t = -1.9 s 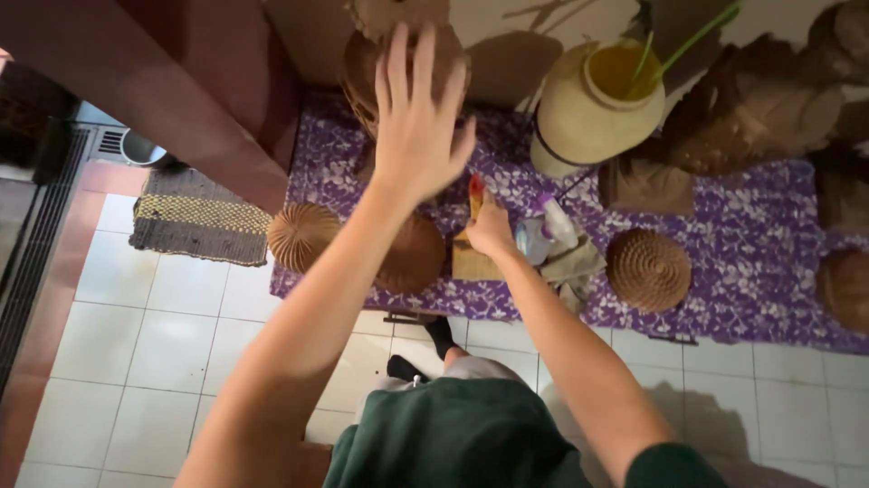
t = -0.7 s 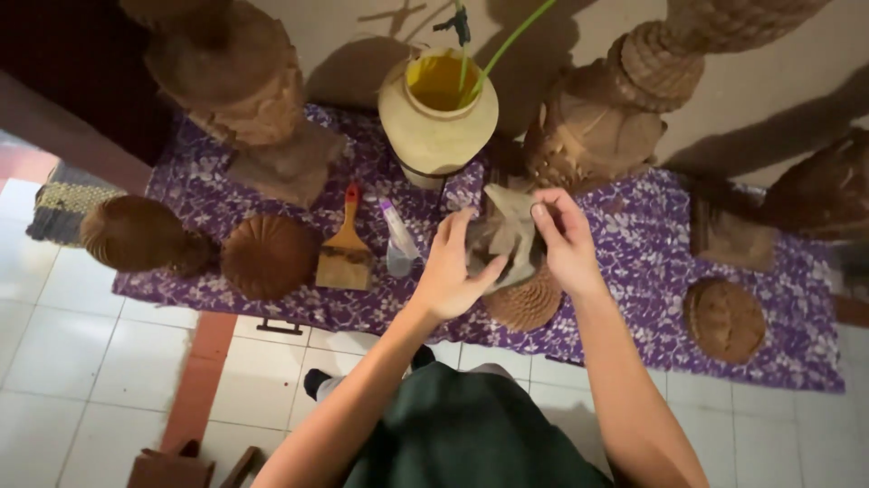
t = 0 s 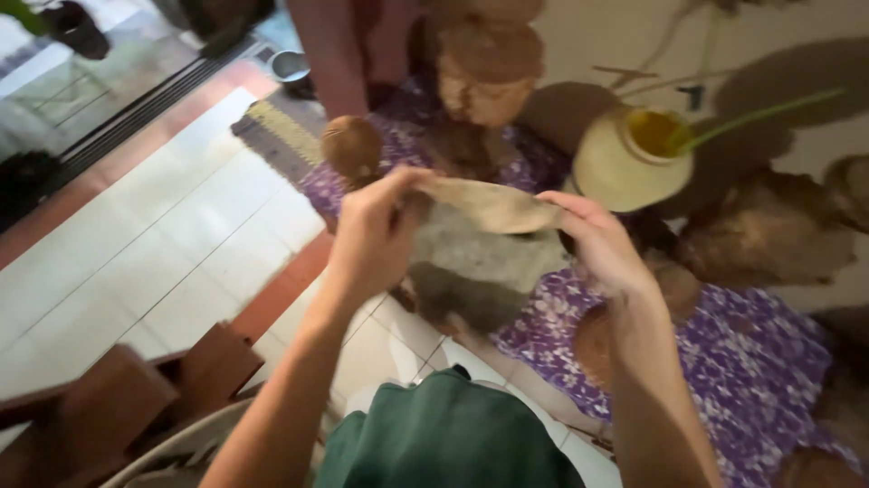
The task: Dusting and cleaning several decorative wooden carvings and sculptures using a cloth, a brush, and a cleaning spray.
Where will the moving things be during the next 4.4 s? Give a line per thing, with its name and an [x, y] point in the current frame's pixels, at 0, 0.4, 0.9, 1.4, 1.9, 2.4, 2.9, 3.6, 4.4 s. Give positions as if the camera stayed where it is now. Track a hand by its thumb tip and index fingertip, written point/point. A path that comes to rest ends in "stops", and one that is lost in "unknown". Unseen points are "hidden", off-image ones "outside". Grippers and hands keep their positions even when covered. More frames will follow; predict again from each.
olive-beige cleaning cloth: [482, 251] [347, 250] [345, 274] [400, 281] [403, 263] [327, 252] [226, 223] [140, 285] [247, 235]
clear spray bottle with purple nozzle: [534, 253] [534, 253] [534, 253] [534, 253] [534, 253] [512, 241] [359, 268] [298, 289] [388, 257]
left hand: [419, 199]/[431, 179] [264, 223]/[283, 208] [281, 292]/[300, 271] [390, 291]/[401, 281] [390, 266]/[411, 267] [286, 248]/[311, 228] [153, 233]/[213, 199] [40, 323]/[111, 266] [164, 236]/[235, 207]
right hand: [556, 215]/[540, 199] [418, 207]/[405, 209] [393, 232]/[390, 240] [392, 231]/[384, 220] [570, 265]/[572, 234] [489, 237]/[503, 208] [272, 251]/[284, 246] [210, 302]/[204, 299] [325, 260]/[316, 249]

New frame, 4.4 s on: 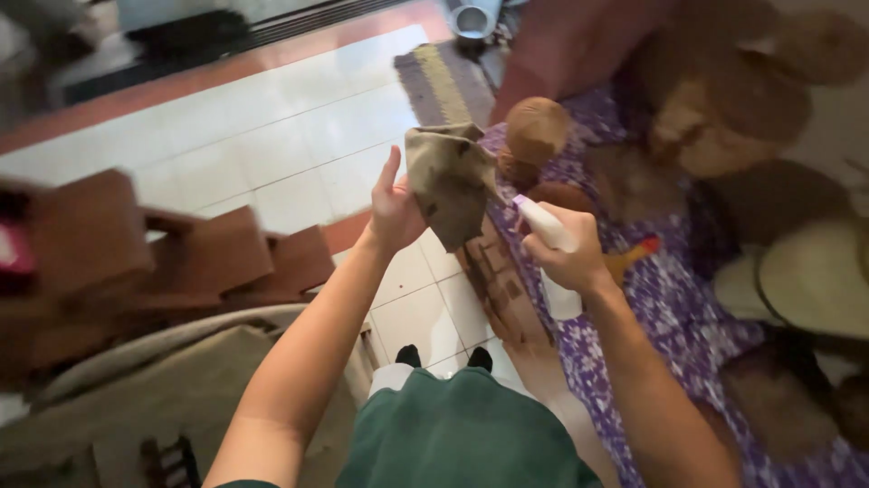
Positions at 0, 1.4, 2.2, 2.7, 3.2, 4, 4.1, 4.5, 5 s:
olive-beige cleaning cloth: [448, 179] [786, 284] outside [770, 12] outside [831, 165] [808, 187] [766, 129] [732, 192]
clear spray bottle with purple nozzle: [554, 260] [670, 350] stops
left hand: [389, 147]/[455, 150] [822, 242]/[838, 247] [763, 111]/[784, 53] [754, 98]/[762, 74] [752, 106]/[766, 74] [741, 58]/[790, 5] [771, 71]/[835, 20] [800, 90]/[828, 76] [799, 100]/[833, 85]
right hand: [523, 242]/[518, 227] [830, 308]/[806, 277] [853, 41]/[861, 50] [762, 46]/[775, 11] outside outside outside [743, 141]/[791, 117] [754, 209]/[742, 196]

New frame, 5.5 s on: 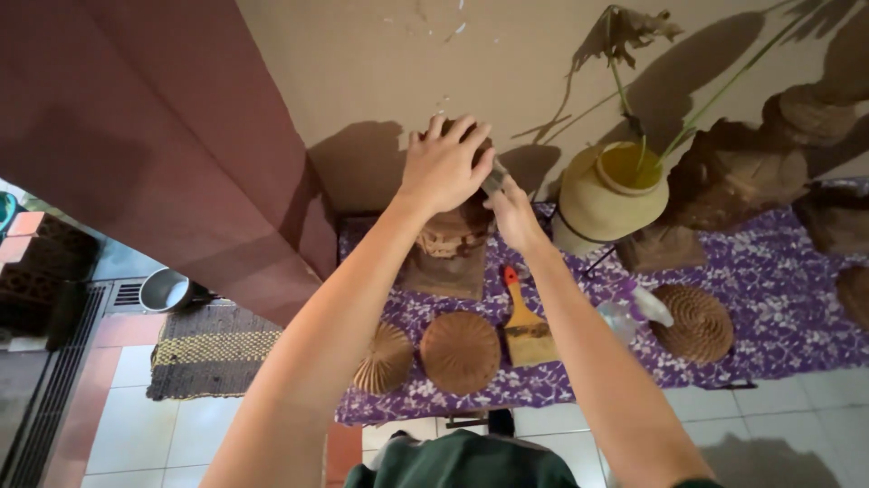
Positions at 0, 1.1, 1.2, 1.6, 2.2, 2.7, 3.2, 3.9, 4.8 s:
olive-beige cleaning cloth: [494, 178] [488, 89] [467, 96] [496, 156] [496, 200] [436, 242] [427, 156] [441, 213] [371, 194]
leaf-carved wooden urn with square base: [451, 228] [451, 228] [451, 228] [451, 228] [451, 228] [451, 228] [451, 228] [451, 228] [465, 200]
left hand: [488, 154]/[485, 124] [476, 213]/[432, 167] [481, 213]/[437, 166] [487, 205]/[442, 162] [443, 199]/[440, 176] [407, 217]/[423, 208] [429, 181]/[427, 170] [492, 204]/[470, 185] [405, 213]/[379, 184]
right hand: [491, 194]/[484, 174] [521, 76]/[505, 84] [498, 93]/[488, 105] [484, 132]/[482, 142] [502, 231]/[505, 221] [456, 194]/[453, 203] [456, 149]/[443, 118] [460, 155]/[445, 107] [451, 187]/[470, 141]

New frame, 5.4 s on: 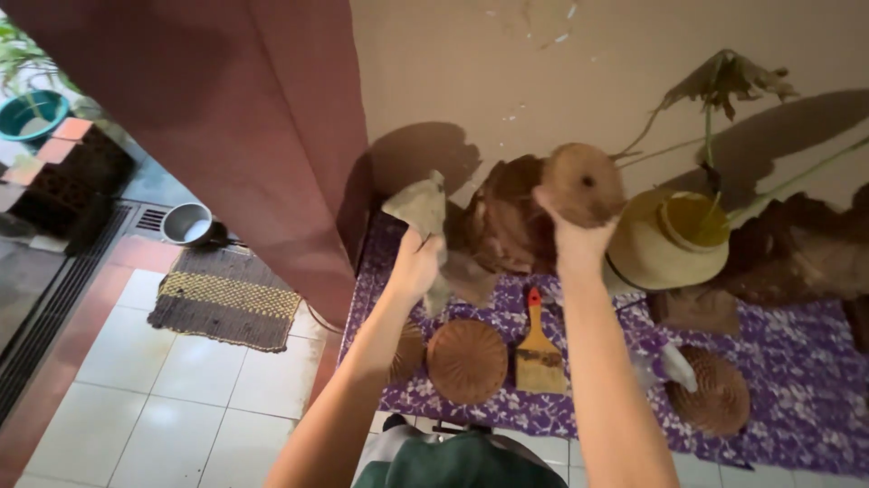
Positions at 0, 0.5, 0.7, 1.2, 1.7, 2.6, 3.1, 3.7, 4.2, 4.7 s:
olive-beige cleaning cloth: [422, 217] [586, 234] [617, 239] [442, 293] [417, 391] [341, 344] [276, 407] [340, 322] [196, 390] [279, 380]
leaf-carved wooden urn with square base: [519, 217] [624, 256] [644, 243] [544, 242] [460, 272] [440, 321] [425, 333] [413, 328] [407, 348] [393, 356]
left hand: [440, 240]/[442, 224] [625, 299]/[625, 247] [657, 313]/[655, 265] [509, 314]/[484, 288] [478, 388]/[444, 374] [394, 358]/[366, 321] [205, 403]/[241, 367] [328, 383]/[317, 342] [225, 414]/[263, 383] [276, 455]/[294, 389]
right hand: [541, 195]/[594, 172] [745, 281]/[718, 234] [786, 277]/[727, 226] [700, 231]/[651, 197] [573, 237]/[528, 218] [523, 309]/[492, 257] [518, 314]/[485, 261] [467, 255]/[450, 258] [480, 336]/[456, 282] [482, 290]/[425, 285]

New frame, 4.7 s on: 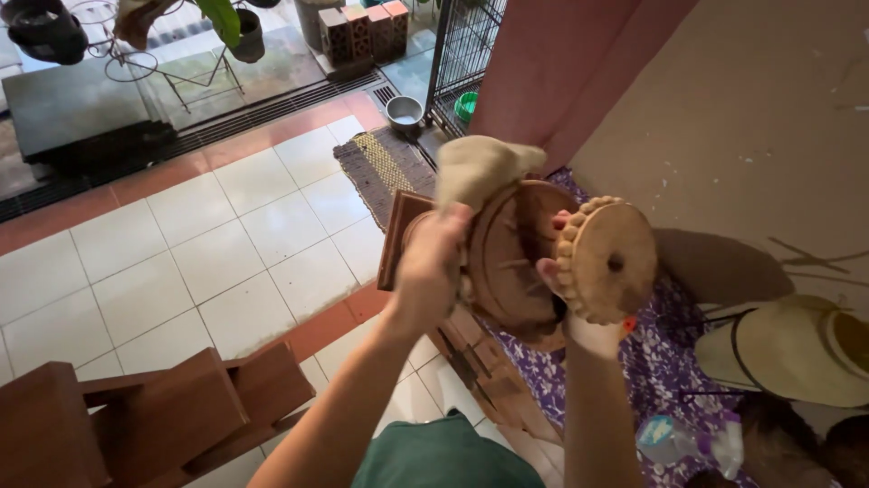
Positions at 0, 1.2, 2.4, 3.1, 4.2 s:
olive-beige cleaning cloth: [478, 169] [363, 250] [429, 169] [369, 205] [306, 275]
leaf-carved wooden urn with square base: [516, 258] [432, 278] [443, 268] [424, 271] [466, 259]
left hand: [442, 204]/[468, 192] [369, 284]/[386, 275] [396, 229]/[405, 194] [361, 231]/[386, 210] [335, 261]/[330, 270]
right hand: [647, 253]/[606, 213] [405, 246]/[417, 215] [493, 263]/[491, 209] [471, 264]/[467, 213] [531, 260]/[521, 201]

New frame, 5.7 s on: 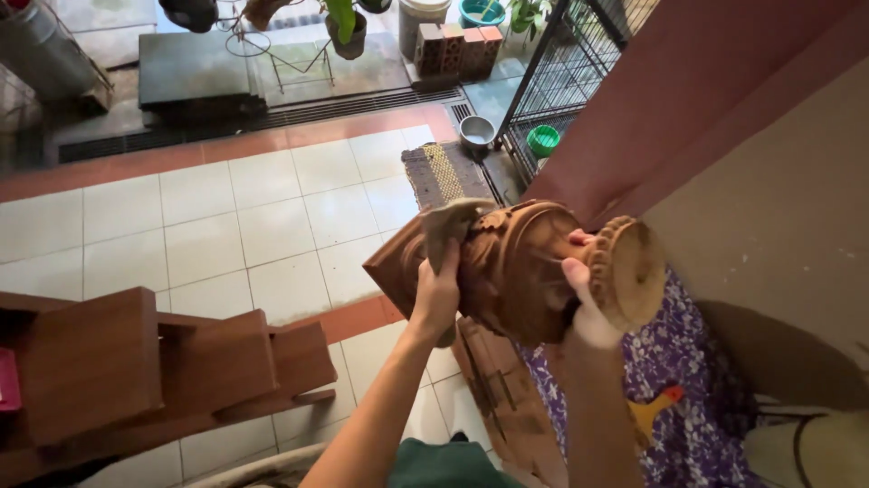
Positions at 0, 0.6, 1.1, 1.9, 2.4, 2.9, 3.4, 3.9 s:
olive-beige cleaning cloth: [448, 228] [411, 205] [428, 223] [407, 245] [382, 282] [309, 246] [313, 248] [235, 235]
leaf-carved wooden urn with square base: [523, 268] [486, 285] [479, 278] [487, 269] [464, 267] [492, 255] [526, 220] [524, 239]
left hand: [460, 246]/[472, 245] [393, 197]/[418, 220] [433, 234]/[448, 241] [422, 246]/[429, 262] [362, 261]/[387, 283] [315, 230]/[351, 243] [351, 240]/[355, 224] [228, 235]/[257, 223]
right hand: [569, 262]/[601, 242] [499, 279]/[524, 244] [503, 280]/[515, 246] [497, 289]/[507, 259] [541, 262]/[558, 216] [580, 259]/[588, 213] [630, 202]/[614, 170] [640, 251]/[633, 219]

